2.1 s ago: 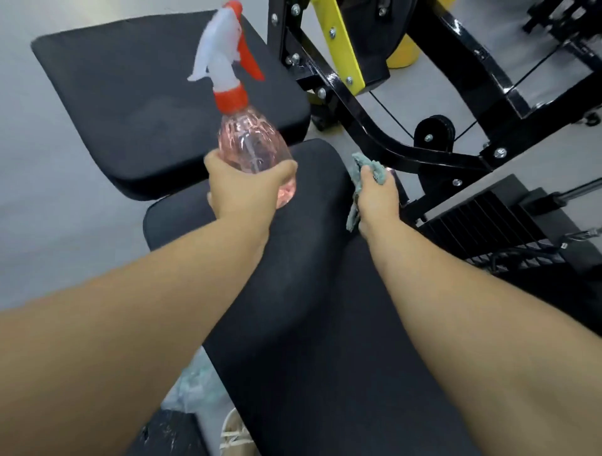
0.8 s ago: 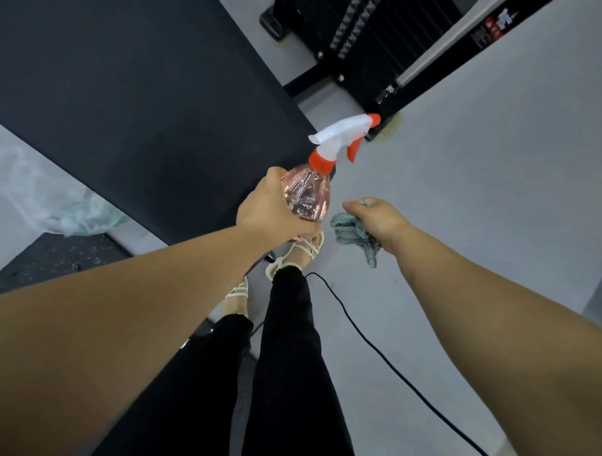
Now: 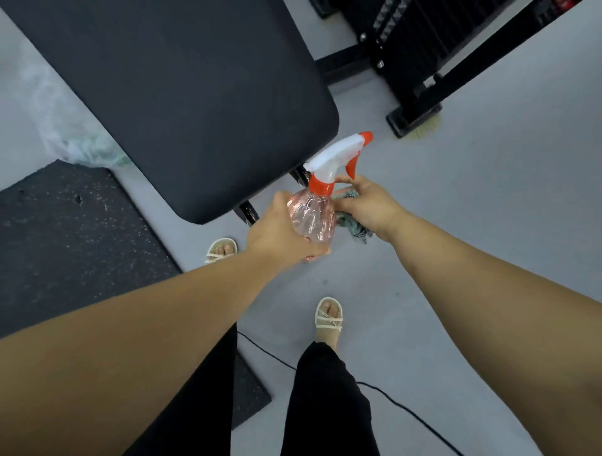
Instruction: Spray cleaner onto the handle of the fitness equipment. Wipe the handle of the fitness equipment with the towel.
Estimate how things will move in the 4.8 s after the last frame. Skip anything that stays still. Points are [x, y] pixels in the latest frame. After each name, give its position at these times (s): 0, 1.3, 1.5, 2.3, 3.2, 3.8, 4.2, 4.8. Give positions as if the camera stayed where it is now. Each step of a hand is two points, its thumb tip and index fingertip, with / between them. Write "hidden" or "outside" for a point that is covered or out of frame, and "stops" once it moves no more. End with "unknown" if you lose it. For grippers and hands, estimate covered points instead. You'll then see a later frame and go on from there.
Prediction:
pink spray bottle with white and red trigger: [316, 200] [247, 267] [243, 277] [222, 266] [287, 234] [284, 232] [264, 252] [206, 246]
gray-green towel: [352, 220] [256, 251] [264, 259] [276, 242] [317, 218] [314, 213] [303, 223] [259, 202]
left hand: [332, 246]/[296, 200] [257, 263]/[260, 247] [251, 269]/[251, 250] [237, 241]/[235, 236] [302, 206]/[297, 203] [299, 207]/[294, 207] [283, 243]/[275, 231] [206, 234]/[183, 228]
right hand: [328, 205]/[328, 182] [236, 263]/[236, 240] [252, 265]/[242, 249] [259, 242]/[257, 214] [302, 211]/[313, 185] [304, 204]/[307, 198] [294, 207]/[298, 209] [259, 189]/[249, 188]

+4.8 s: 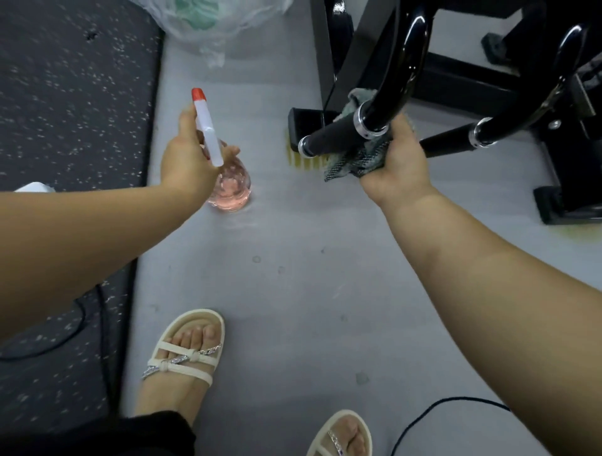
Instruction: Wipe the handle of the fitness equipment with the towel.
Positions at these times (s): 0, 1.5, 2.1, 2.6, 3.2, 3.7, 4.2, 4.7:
gray-green towel: [357, 146] [330, 135] [337, 150] [343, 113] [343, 125] [341, 143] [344, 144] [345, 134]
left hand: [234, 145]/[205, 111] [297, 156]/[312, 126] [307, 146]/[328, 116] [305, 114]/[312, 106] [314, 111]/[304, 94] [319, 130]/[327, 127] [317, 124]/[314, 118] [310, 136]/[345, 124]
right hand: [383, 109]/[358, 111] [347, 109]/[330, 108] [346, 135]/[335, 117] [347, 135]/[315, 130] [349, 134]/[317, 125] [395, 110]/[349, 100] [365, 124]/[355, 102] [322, 133]/[355, 106]

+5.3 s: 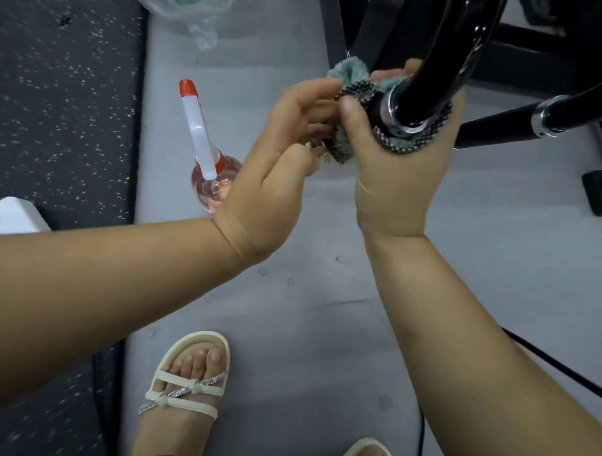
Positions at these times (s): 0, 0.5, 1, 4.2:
gray-green towel: [362, 103] [352, 103] [346, 113] [347, 153]
left hand: [310, 167]/[351, 103] [306, 152]/[334, 101] [306, 122]/[335, 86] [322, 96]/[347, 104]
right hand: [350, 110]/[400, 85] [333, 114]/[383, 94] [317, 133]/[367, 96] [360, 121]/[336, 103]

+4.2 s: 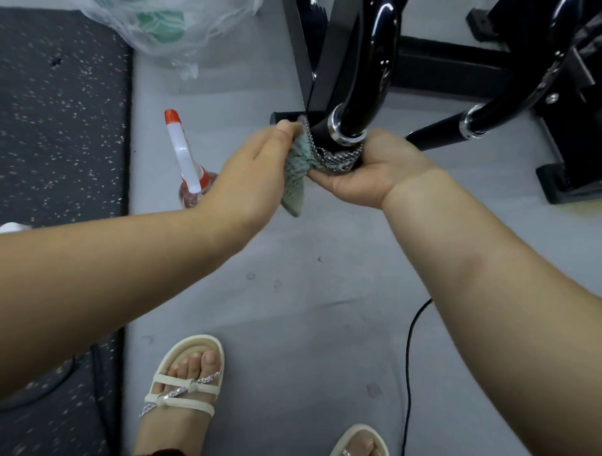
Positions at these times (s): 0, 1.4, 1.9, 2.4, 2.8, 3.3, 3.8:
gray-green towel: [310, 162] [469, 137] [464, 144] [466, 146] [428, 152] [419, 157] [421, 156]
left hand: [281, 118]/[306, 122] [427, 120]/[442, 102] [430, 117]/[459, 129] [463, 116]/[459, 108] [427, 118]/[449, 133] [424, 125]/[443, 134] [409, 125]/[422, 145]
right hand: [319, 135]/[298, 121] [524, 76]/[467, 100] [524, 62]/[475, 100] [521, 97]/[473, 90] [461, 118]/[438, 123] [434, 131]/[415, 134] [448, 107]/[430, 118]

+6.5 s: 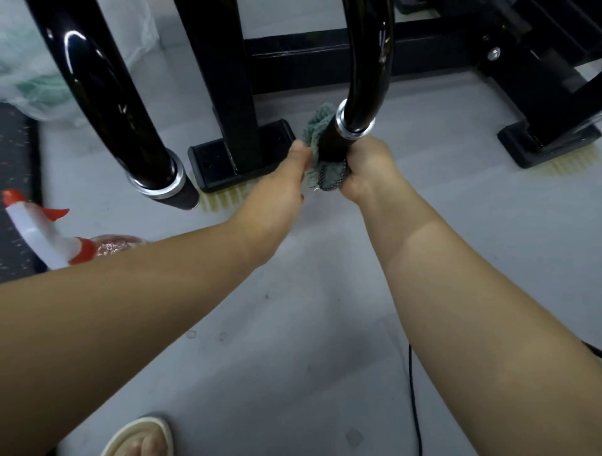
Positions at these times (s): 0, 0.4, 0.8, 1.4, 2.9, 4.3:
gray-green towel: [325, 155] [358, 123] [343, 66] [325, 129] [155, 164] [169, 209]
left hand: [304, 132]/[313, 148] [303, 101]/[329, 107] [328, 124]/[327, 74] [94, 170]/[110, 154] [95, 110]/[124, 51] [122, 179]/[149, 190]
right hand: [330, 126]/[315, 136] [407, 56]/[357, 74] [323, 64]/[380, 22] [325, 104]/[365, 85] [96, 136]/[181, 117] [151, 199]/[180, 184]

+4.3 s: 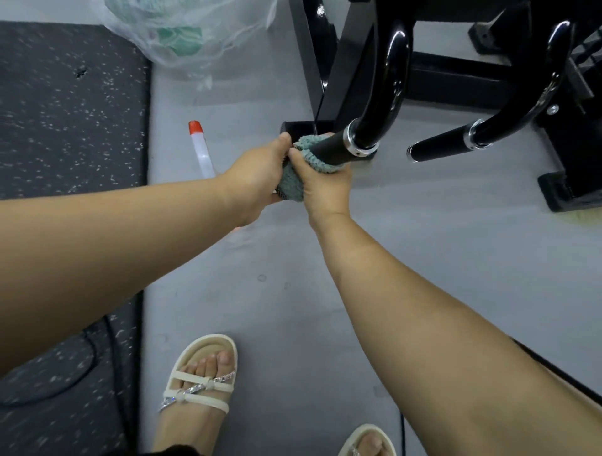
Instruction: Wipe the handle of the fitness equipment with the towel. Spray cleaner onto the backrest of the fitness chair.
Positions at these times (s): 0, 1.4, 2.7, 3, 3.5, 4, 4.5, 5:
pink spray bottle with white and red trigger: [207, 171] [218, 191] hidden hidden hidden hidden hidden hidden
gray-green towel: [303, 167] [312, 211] hidden hidden hidden hidden hidden hidden
left hand: [287, 135]/[303, 148] [241, 189]/[230, 176] unknown
right hand: [289, 156]/[306, 150] [298, 184]/[310, 173] unknown

